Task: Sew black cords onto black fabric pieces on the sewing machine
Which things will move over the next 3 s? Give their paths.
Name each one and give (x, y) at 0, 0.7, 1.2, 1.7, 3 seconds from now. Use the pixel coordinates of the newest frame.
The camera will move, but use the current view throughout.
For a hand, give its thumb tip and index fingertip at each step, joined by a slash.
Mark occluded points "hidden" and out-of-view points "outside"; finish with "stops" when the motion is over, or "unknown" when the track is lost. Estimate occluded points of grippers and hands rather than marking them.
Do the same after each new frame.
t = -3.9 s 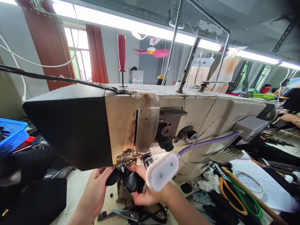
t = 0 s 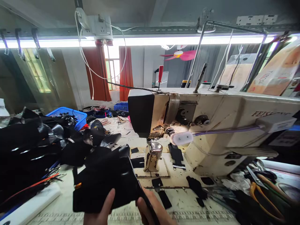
black fabric shoe upper: (106, 181) (111, 175) (123, 183) (114, 193) (110, 181)
large black-handled scissors: (146, 202) (159, 191) (165, 186) stops
left hand: (109, 190)/(105, 184) (116, 187)/(114, 184) (123, 199)/(119, 189) (113, 182)/(110, 193) (98, 171)/(98, 181)

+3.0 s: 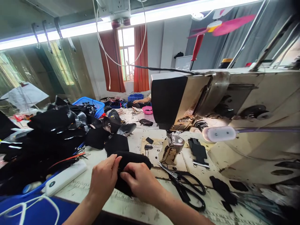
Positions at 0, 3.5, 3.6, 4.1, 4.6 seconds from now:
small black strap piece: hidden (216, 187) (217, 188) (226, 194) (218, 187)
left hand: (117, 157)/(117, 165) (161, 161)/(161, 156) (180, 183)/(180, 177) (214, 183)/(213, 177) (204, 185)/(210, 185)
right hand: (122, 174)/(124, 180) (217, 190)/(212, 186) (220, 185)/(214, 184) (228, 182)/(222, 179) (223, 208)/(216, 208)

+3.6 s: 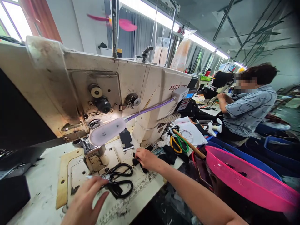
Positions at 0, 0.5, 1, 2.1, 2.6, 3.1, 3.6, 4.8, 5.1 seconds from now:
black fabric shoe upper: hidden hidden hidden (67, 129) (48, 133) outside outside outside outside
small black strap piece: (139, 162) (142, 164) (140, 160) hidden hidden hidden hidden (85, 216) (84, 220)
left hand: (106, 190)/(107, 181) (135, 161)/(136, 156) (131, 166)/(136, 161) unknown
right hand: (140, 158)/(137, 160) (142, 154)/(139, 154) (143, 175)/(140, 178) unknown

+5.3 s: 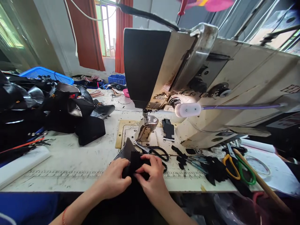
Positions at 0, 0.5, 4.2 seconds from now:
black fabric shoe upper: (130, 184) (132, 181) (152, 129)
left hand: (127, 175)/(129, 171) (131, 166)/(128, 171) (144, 117)/(145, 119)
right hand: (138, 173)/(137, 174) (139, 168)/(139, 163) unknown

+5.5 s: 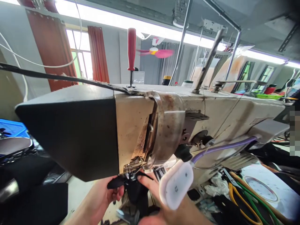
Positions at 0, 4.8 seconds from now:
black fabric shoe upper: (135, 189) outside
left hand: (121, 175)/(120, 183) outside
right hand: (137, 215)/(138, 175) outside

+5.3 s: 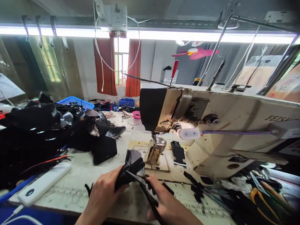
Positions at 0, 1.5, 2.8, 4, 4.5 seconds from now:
black fabric shoe upper: (126, 174) (104, 168) hidden hidden hidden
large black-handled scissors: (146, 187) (164, 173) stops
bunch of small black fabric tabs: (244, 209) (244, 209) (257, 207) (217, 199) (206, 193)
small black fabric tab: hidden hidden hidden (251, 209) (243, 211)
left hand: (122, 181)/(121, 166) (109, 138)/(108, 138) outside/(214, 221) (223, 202)/(214, 192) (202, 193)/(199, 184)
right hand: (147, 218)/(143, 181) (175, 201)/(164, 199) (270, 209)/(275, 210) (221, 214)/(215, 201) (252, 224)/(241, 210)

